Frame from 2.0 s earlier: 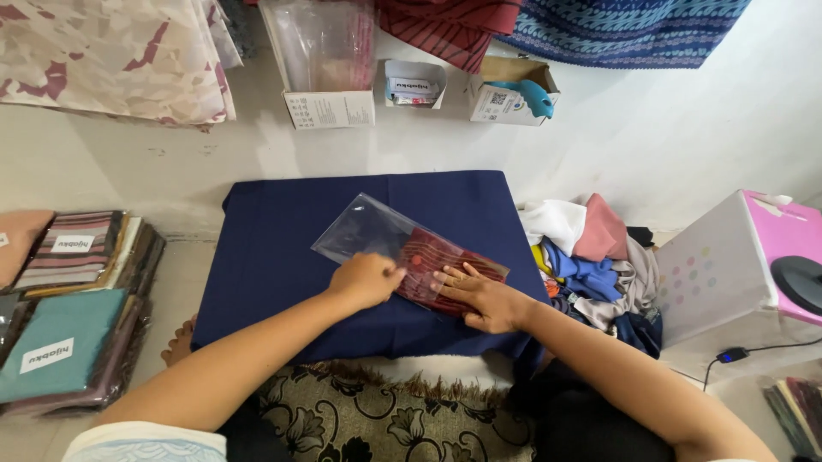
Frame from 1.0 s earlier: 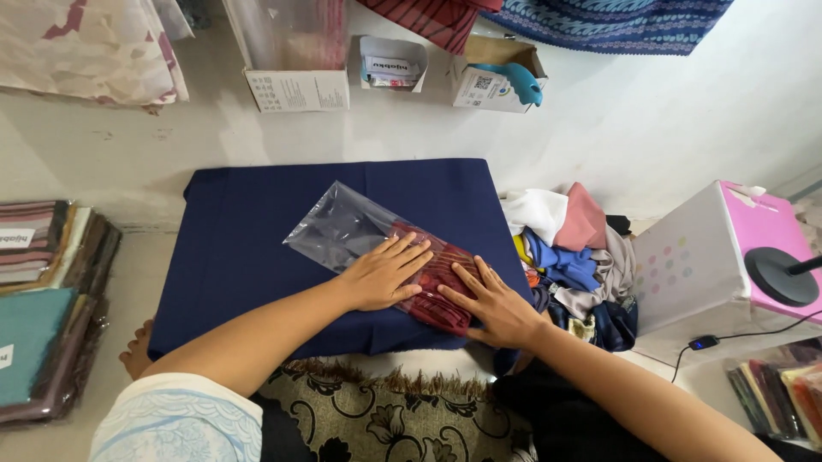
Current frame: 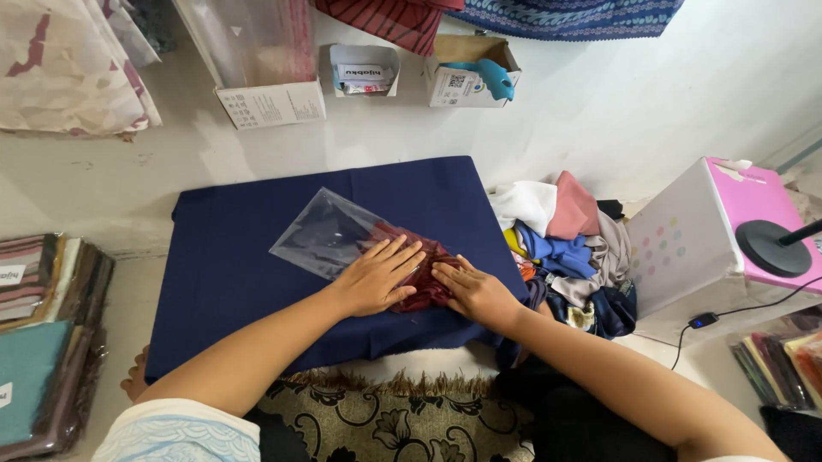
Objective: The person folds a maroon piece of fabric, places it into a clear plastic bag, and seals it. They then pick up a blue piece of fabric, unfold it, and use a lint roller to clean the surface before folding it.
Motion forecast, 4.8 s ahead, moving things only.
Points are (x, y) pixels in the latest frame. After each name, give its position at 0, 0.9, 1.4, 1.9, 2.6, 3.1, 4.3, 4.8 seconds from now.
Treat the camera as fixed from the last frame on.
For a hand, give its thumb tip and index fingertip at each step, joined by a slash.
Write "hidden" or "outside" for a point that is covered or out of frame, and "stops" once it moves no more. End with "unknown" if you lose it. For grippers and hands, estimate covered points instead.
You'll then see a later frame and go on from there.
folded maroon fabric: (411, 268) (375, 262) (339, 248) (328, 247) (339, 252) (343, 254) (340, 288) (329, 257)
clear plastic bag: (358, 248) (359, 250) (352, 252) (347, 250) (357, 256) (362, 258) (354, 273) (338, 241)
left hand: (413, 290)/(424, 253) (414, 296)/(423, 251) (415, 296)/(423, 248) (413, 300)/(420, 240) (337, 242)/(336, 216) (338, 250)/(334, 220) (346, 220)/(336, 224) (311, 184)/(313, 184)
right hand: (445, 295)/(433, 270) (424, 292)/(412, 269) (396, 294)/(390, 277) (389, 291)/(388, 282) (384, 288)/(364, 263) (393, 295)/(369, 284) (408, 252)/(414, 263) (421, 197)/(416, 196)

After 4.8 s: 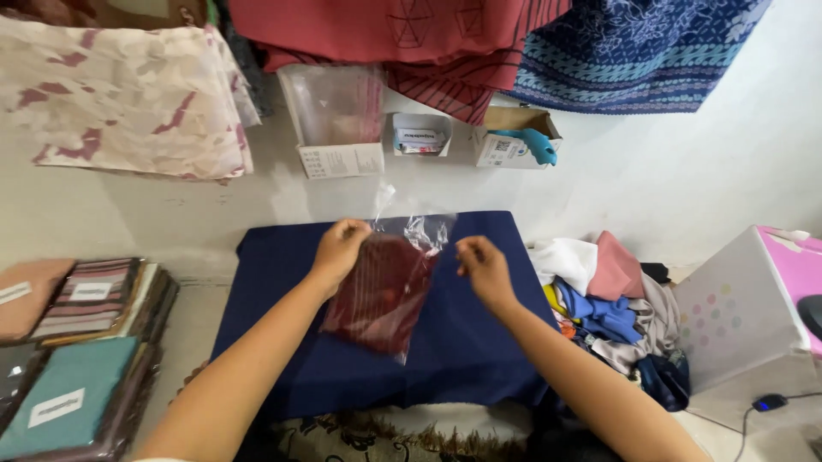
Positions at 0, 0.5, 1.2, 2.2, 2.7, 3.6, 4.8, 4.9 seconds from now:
folded maroon fabric: (380, 293) (350, 307) (371, 319) (362, 311) stops
clear plastic bag: (388, 280) (371, 299) (390, 318) (383, 310) stops
white hijabku label card: (419, 137) (419, 137) (419, 137) (419, 137) (417, 137) (413, 136) (447, 239) (455, 247)
left hand: (369, 229)/(370, 229) (409, 318)/(409, 304) (363, 326)/(357, 293) (319, 281)/(315, 261) (323, 293)/(323, 269) (281, 299)/(283, 278) (315, 311)/(321, 291) (319, 306)/(331, 289)
right hand: (462, 247)/(458, 246) (469, 280)/(462, 274) (457, 306)/(468, 276) (475, 273)/(481, 252) (410, 158)/(399, 145) (414, 149)/(402, 129) (457, 251)/(447, 249) (465, 253)/(453, 255)

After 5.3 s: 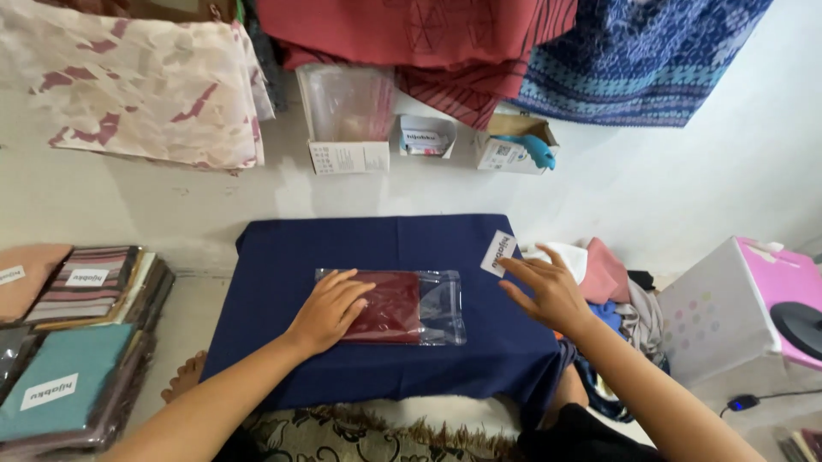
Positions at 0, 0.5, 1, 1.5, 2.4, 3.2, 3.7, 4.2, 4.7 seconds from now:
clear plastic bag: (389, 307) (385, 311) (383, 308) (378, 307) (371, 307) stops
white hijabku label card: (498, 253) (470, 307) (431, 301) (422, 300) hidden (380, 301) (377, 299) (369, 298) (368, 299)
left hand: (364, 301)/(373, 284) (404, 321)/(403, 290) (411, 326)/(407, 288) (416, 328)/(413, 291) (419, 307)/(417, 286) (377, 335)/(370, 286) stops
right hand: (503, 280)/(501, 261) (483, 316)/(480, 294) (443, 310)/(442, 302) (430, 305)/(432, 305) (411, 301)/(408, 299) (399, 306)/(396, 300) (401, 306)/(395, 303) (398, 312)/(388, 311) (400, 311)/(400, 314)

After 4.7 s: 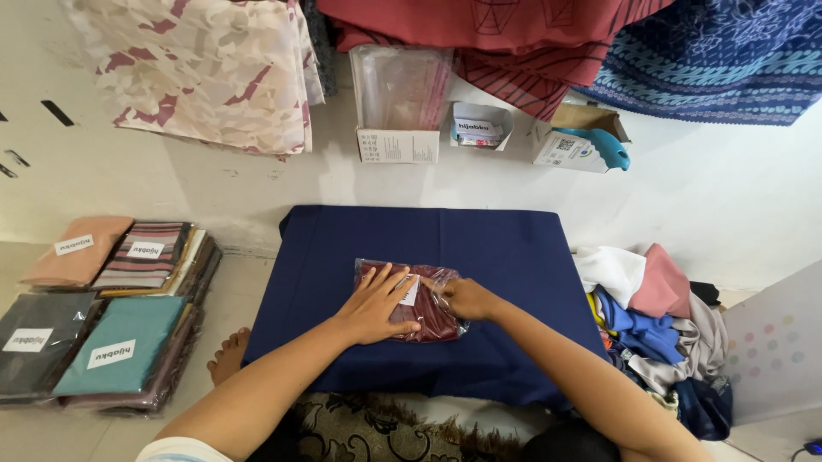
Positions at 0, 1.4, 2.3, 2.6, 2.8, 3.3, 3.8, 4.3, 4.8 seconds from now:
folded maroon fabric: (406, 300) (417, 305) (440, 276) (442, 276) (429, 299) (433, 256) (432, 280) (431, 295) (430, 292)
clear plastic bag: (411, 300) (438, 307) (462, 267) (454, 260) (435, 282) (435, 241) (435, 298) (435, 317) (431, 294)
white hijabku label card: (408, 290) (419, 288) (427, 269) (422, 286) (407, 303) (418, 266) hidden hidden hidden
left hand: (418, 330)/(413, 278) (438, 298)/(425, 279) (457, 234)/(457, 226) (435, 233)/(432, 227) (419, 231)/(415, 230) (406, 195)/(401, 198) (400, 340)/(399, 336) (400, 354)/(397, 358) (394, 336)/(389, 339)
right hand: (441, 305)/(440, 309) (533, 321)/(534, 307) (527, 343)/(522, 308) (506, 286)/(519, 231) (507, 240)/(507, 226) (508, 196)/(505, 199) (488, 345)/(494, 345) (478, 367)/(477, 356) (481, 331)/(483, 334)

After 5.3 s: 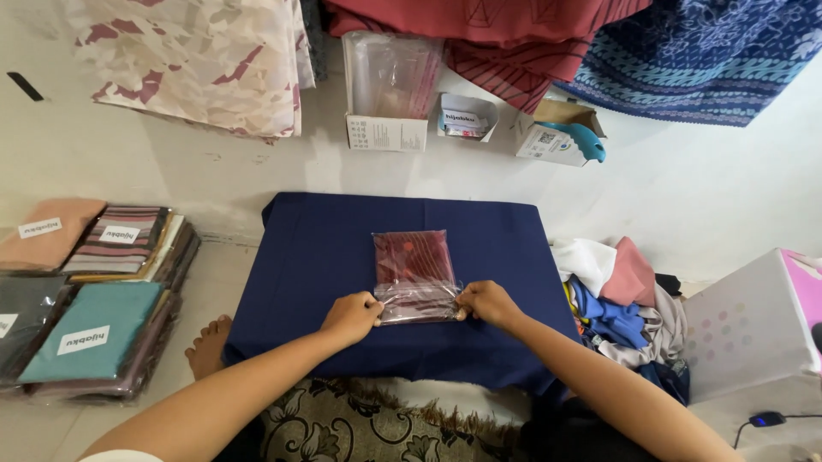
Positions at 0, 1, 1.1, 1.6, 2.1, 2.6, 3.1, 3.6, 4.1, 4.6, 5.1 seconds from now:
folded maroon fabric: (415, 275) (415, 277) (415, 276) (411, 275) (408, 275) (405, 277) (405, 277) (407, 277) (416, 275) (412, 259) (443, 258)
clear plastic bag: (415, 277) (416, 278) (415, 277) (411, 275) (408, 275) (405, 277) (405, 277) (407, 277) (416, 275) (412, 259) (443, 258)
left hand: (381, 306)/(378, 317) (427, 265)/(409, 238) (427, 267)/(408, 241) (424, 269)/(407, 242) (421, 273)/(405, 241) (421, 274)/(405, 242) (422, 274)/(405, 244) (413, 271)/(408, 250) (408, 326)/(402, 306) (398, 293)/(395, 286) (415, 233)/(400, 210)
right hand: (458, 300)/(457, 305) (459, 302)/(460, 308) (459, 302)/(459, 308) (439, 268)/(438, 246) (404, 279)/(423, 242) (404, 278)/(422, 246) (404, 278)/(421, 248) (412, 273)/(421, 246) (423, 280)/(428, 243) (447, 292)/(441, 279) (475, 229)/(480, 222)

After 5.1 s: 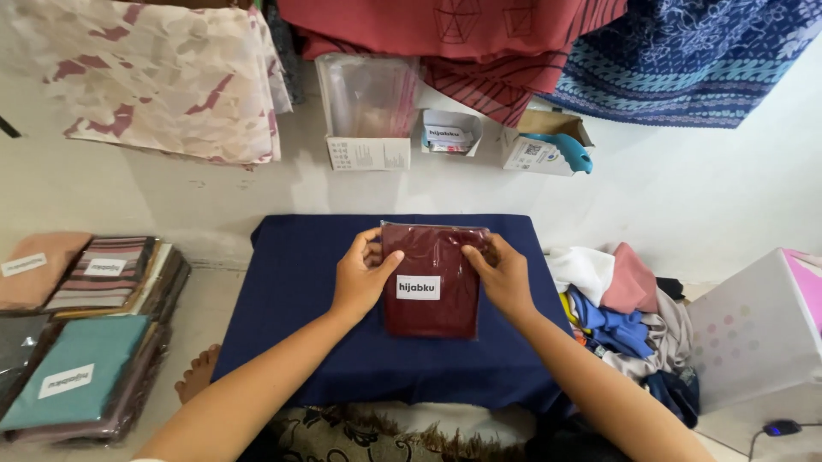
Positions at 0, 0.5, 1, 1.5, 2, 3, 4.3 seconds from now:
folded maroon fabric: (432, 280) (437, 309) (435, 305) (436, 305) (438, 307) (436, 330) (281, 278)
clear plastic bag: (432, 280) (437, 309) (435, 305) (436, 305) (438, 307) (436, 330) (281, 278)
white hijabku label card: (417, 287) (425, 303) (435, 295) (435, 296) (437, 297) (422, 328) (283, 288)
left hand: (401, 256)/(385, 234) (411, 276)/(392, 262) (433, 298)/(427, 265) (436, 298)/(428, 267) (436, 299)/(428, 270) (411, 299)/(401, 289) (238, 283)/(243, 265)
right hand: (462, 249)/(467, 241) (464, 275)/(480, 264) (437, 294)/(450, 262) (433, 298)/(446, 268) (432, 298)/(447, 270) (466, 287)/(474, 268) (503, 284)/(498, 277)

